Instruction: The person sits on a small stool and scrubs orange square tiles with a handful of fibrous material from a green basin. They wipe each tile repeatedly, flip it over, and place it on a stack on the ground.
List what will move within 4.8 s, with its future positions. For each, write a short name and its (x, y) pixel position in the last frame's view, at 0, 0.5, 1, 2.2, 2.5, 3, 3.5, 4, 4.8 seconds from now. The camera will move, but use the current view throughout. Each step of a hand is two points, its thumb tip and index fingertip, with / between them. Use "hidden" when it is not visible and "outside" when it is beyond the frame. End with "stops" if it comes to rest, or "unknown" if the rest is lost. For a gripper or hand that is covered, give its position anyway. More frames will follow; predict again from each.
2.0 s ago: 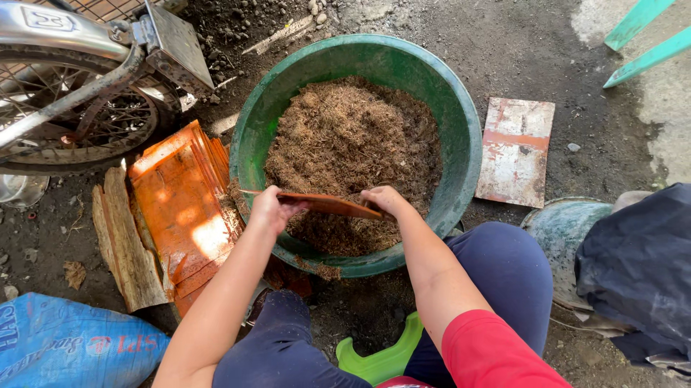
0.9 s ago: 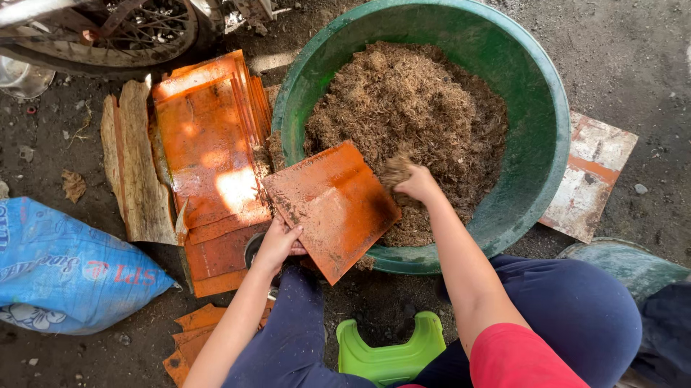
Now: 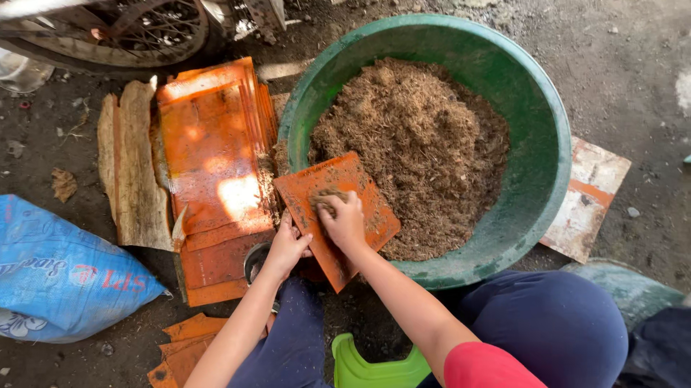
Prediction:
orange square tile: (336, 219) (331, 221) (334, 218) (336, 214) (341, 220) (338, 216) (338, 210) (339, 208) (350, 200)
handful of brown fiber: (327, 200) (353, 160) (349, 165) (298, 171) (326, 219) (361, 223) (370, 223) (372, 219) (347, 235)
left hand: (311, 234)/(299, 213) (310, 240)/(292, 212) (313, 237)/(297, 204) (303, 225)/(292, 204) (296, 230)/(298, 219) (290, 238)/(280, 214) (202, 259)/(205, 251) (218, 231)/(219, 234) (329, 266)/(327, 256)
right hand: (321, 209)/(323, 201) (348, 163)/(348, 158) (342, 166)/(343, 161) (296, 178)/(296, 168) (327, 234)/(323, 225) (358, 232)/(363, 221) (366, 234)/(371, 222) (367, 221)/(376, 209) (346, 251)/(345, 236)

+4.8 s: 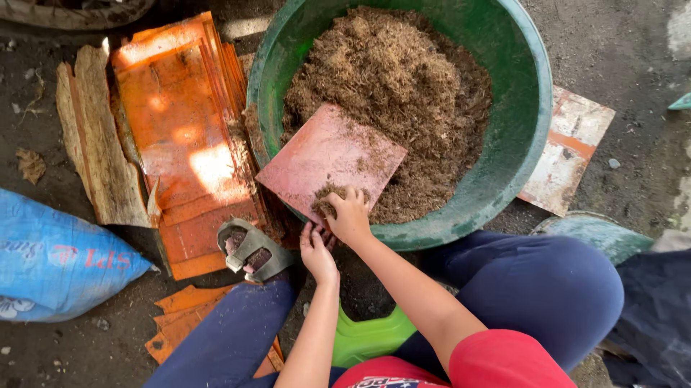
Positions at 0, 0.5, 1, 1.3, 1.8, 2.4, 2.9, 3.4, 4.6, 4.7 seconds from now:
orange square tile: (330, 164) (326, 172) (323, 170) (322, 192) (346, 175) (348, 178) (338, 165) (347, 150) stops
handful of brown fiber: (328, 199) (378, 148) (405, 163) (379, 158) (347, 160) (406, 121) (370, 193) (370, 169) (371, 178) (359, 174)
left hand: (313, 231)/(310, 222) (327, 228)/(320, 224) (312, 217)/(300, 206) (291, 231)/(283, 220) (308, 228)/(298, 219) (312, 227)/(303, 217) (314, 206)/(312, 197) (354, 211)/(334, 176) (312, 188)/(328, 177) (312, 177)/(335, 174)
right hand: (328, 216)/(326, 201) (373, 154)/(375, 149) (394, 165)/(398, 158) (378, 157)/(383, 153) (348, 175)/(344, 164) (396, 135)/(397, 120) (362, 194)/(367, 180) (361, 173)/(365, 165) (363, 174)/(375, 169) (352, 174)/(360, 167)

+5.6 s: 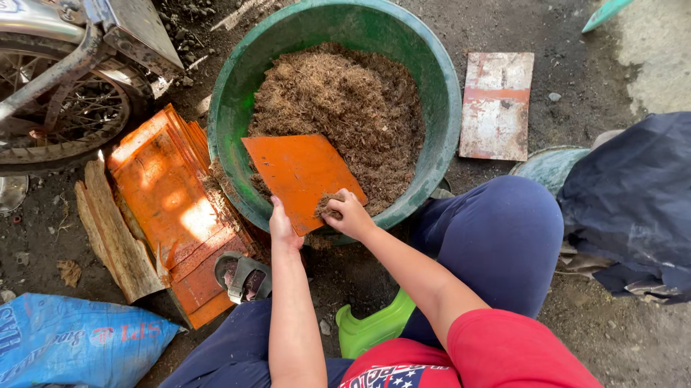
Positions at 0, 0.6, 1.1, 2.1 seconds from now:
orange square tile: (303, 179) (304, 175) (273, 172) (275, 186)
handful of brown fiber: (329, 206) (334, 205) (349, 153) (288, 158)
left hand: (274, 195)/(294, 185) (286, 194)/(294, 195) (259, 217)/(251, 208) (265, 225)/(260, 216)
right hand: (321, 216)/(325, 208) (328, 221)/(330, 211) (340, 163)/(344, 158) (281, 172)/(289, 162)

